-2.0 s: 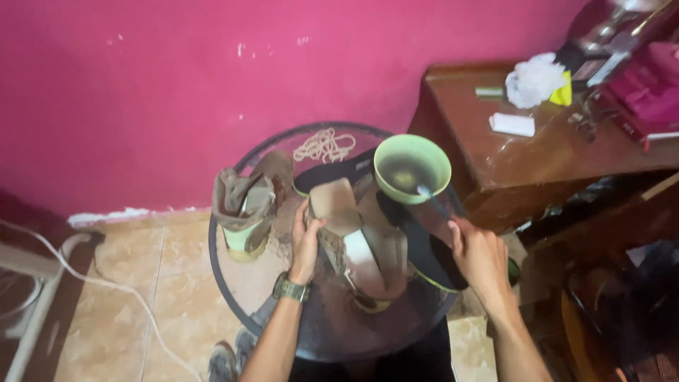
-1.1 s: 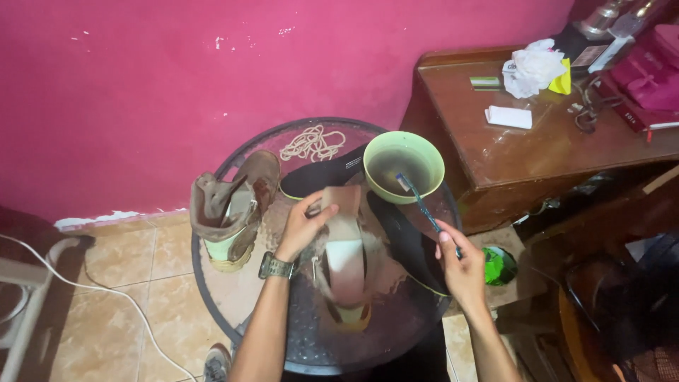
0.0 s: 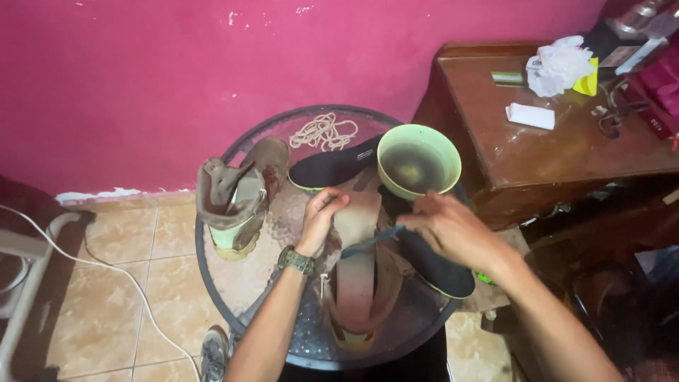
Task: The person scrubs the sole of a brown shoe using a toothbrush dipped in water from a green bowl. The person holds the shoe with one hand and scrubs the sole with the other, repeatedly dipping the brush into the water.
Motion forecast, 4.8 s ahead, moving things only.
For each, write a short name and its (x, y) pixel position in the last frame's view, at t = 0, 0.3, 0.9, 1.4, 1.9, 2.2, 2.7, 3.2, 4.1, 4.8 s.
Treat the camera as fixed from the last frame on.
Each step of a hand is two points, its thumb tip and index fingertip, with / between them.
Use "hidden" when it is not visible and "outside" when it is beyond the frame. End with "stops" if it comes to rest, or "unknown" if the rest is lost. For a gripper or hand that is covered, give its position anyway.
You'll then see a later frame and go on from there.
blue toothbrush: (380, 238) (371, 230) (363, 194) (365, 189) (385, 179) (392, 182) (401, 188) (398, 222) (392, 225) (393, 218)
right hand: (412, 220)/(406, 220) (393, 210)/(388, 206) (394, 158)/(387, 151) (390, 176)/(382, 175) (418, 171)/(409, 176) (421, 177)/(420, 183) (428, 186)/(421, 190) (427, 217)/(419, 219) (423, 234)/(417, 237) (415, 230)/(411, 224)

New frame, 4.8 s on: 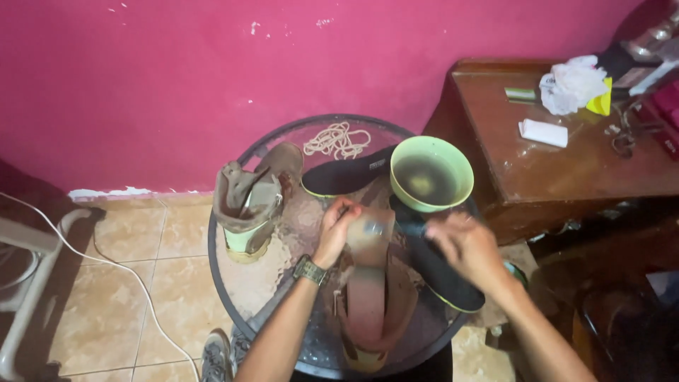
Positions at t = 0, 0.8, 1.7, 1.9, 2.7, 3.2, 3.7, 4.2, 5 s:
blue toothbrush: (405, 228) (406, 220) (415, 223) (413, 228) (408, 237) (405, 245) (401, 244) (401, 221) (401, 218)
right hand: (428, 241)/(423, 235) (426, 237)/(426, 236) (440, 241)/(433, 233) (441, 246)/(431, 238) (438, 246)/(431, 240) (435, 249)/(431, 244) (429, 245)/(425, 241) (424, 233)/(419, 226) (422, 233)/(421, 228)

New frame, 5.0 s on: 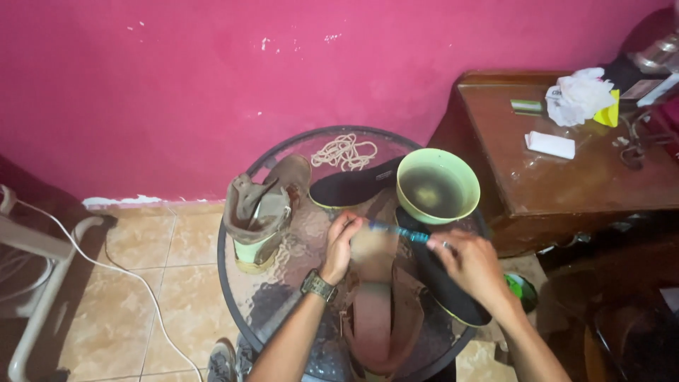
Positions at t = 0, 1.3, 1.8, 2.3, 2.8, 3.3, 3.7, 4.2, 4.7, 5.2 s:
blue toothbrush: (407, 233) (402, 245) (402, 261) (393, 267) (389, 270) (406, 264) (403, 267) (407, 271) (415, 259) (419, 244)
right hand: (429, 250)/(428, 244) (421, 263)/(411, 248) (424, 271)/(413, 263) (420, 276)/(407, 270) (418, 276)/(417, 274) (430, 268)/(424, 269) (433, 273)/(420, 270) (428, 270)/(422, 266) (435, 264)/(431, 260) (434, 256)/(432, 254)

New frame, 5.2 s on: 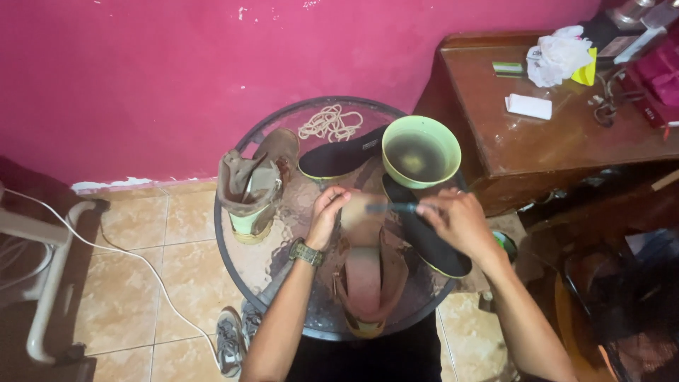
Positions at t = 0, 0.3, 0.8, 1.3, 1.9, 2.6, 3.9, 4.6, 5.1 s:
blue toothbrush: (403, 208) (404, 204) (405, 205) (402, 223) (389, 223) (382, 202) (399, 212) (410, 215) (417, 197)
right hand: (417, 218)/(415, 216) (418, 215)/(416, 212) (421, 215)/(419, 211) (418, 222)/(416, 219) (397, 222)/(404, 216) (388, 208)/(399, 201) (407, 216)/(418, 218) (420, 215)/(429, 213) (424, 211)/(428, 212)

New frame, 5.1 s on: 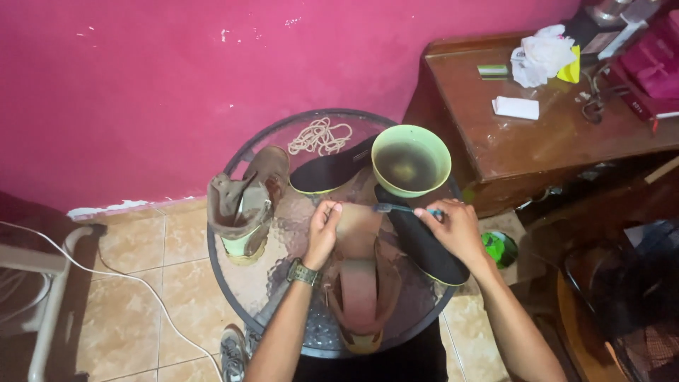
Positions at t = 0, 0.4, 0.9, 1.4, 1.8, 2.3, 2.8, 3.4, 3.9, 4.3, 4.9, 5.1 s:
blue toothbrush: (408, 210) (398, 240) (400, 238) (402, 220) (391, 249) (400, 232) (398, 228) (391, 243) (398, 231) (389, 245) (398, 228) (390, 243)
right hand: (416, 224)/(420, 224) (405, 237)/(410, 236) (407, 235)/(409, 235) (409, 229)/(413, 229) (399, 247)/(403, 244) (404, 233)/(409, 231) (404, 238)/(406, 237) (399, 240)/(402, 239) (402, 235)/(406, 236) (398, 245)/(401, 245) (398, 239)/(402, 240) (399, 246)/(401, 246)

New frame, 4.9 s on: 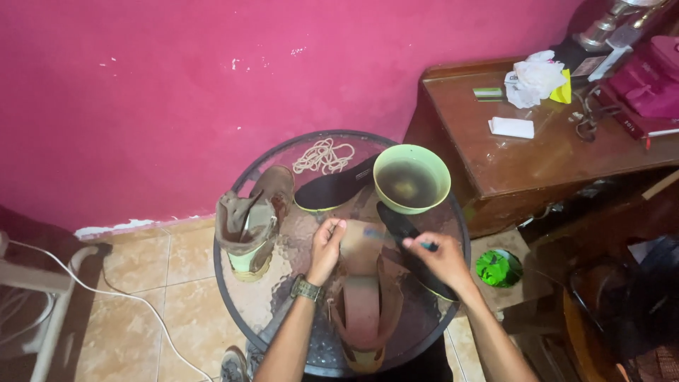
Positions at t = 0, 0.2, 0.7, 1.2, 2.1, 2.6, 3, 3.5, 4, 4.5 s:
blue toothbrush: (400, 240) (392, 255) (393, 259) (402, 258) (408, 248) (398, 237) (385, 243) (380, 233) (385, 235) (384, 225)
right hand: (400, 250)/(404, 252) (401, 257)/(404, 258) (401, 258)/(403, 262) (409, 254)/(411, 258) (412, 259)/(415, 264) (404, 245)/(415, 250) (393, 247)/(412, 250) (388, 243)/(407, 245) (393, 245)/(411, 249) (392, 238)/(405, 238)

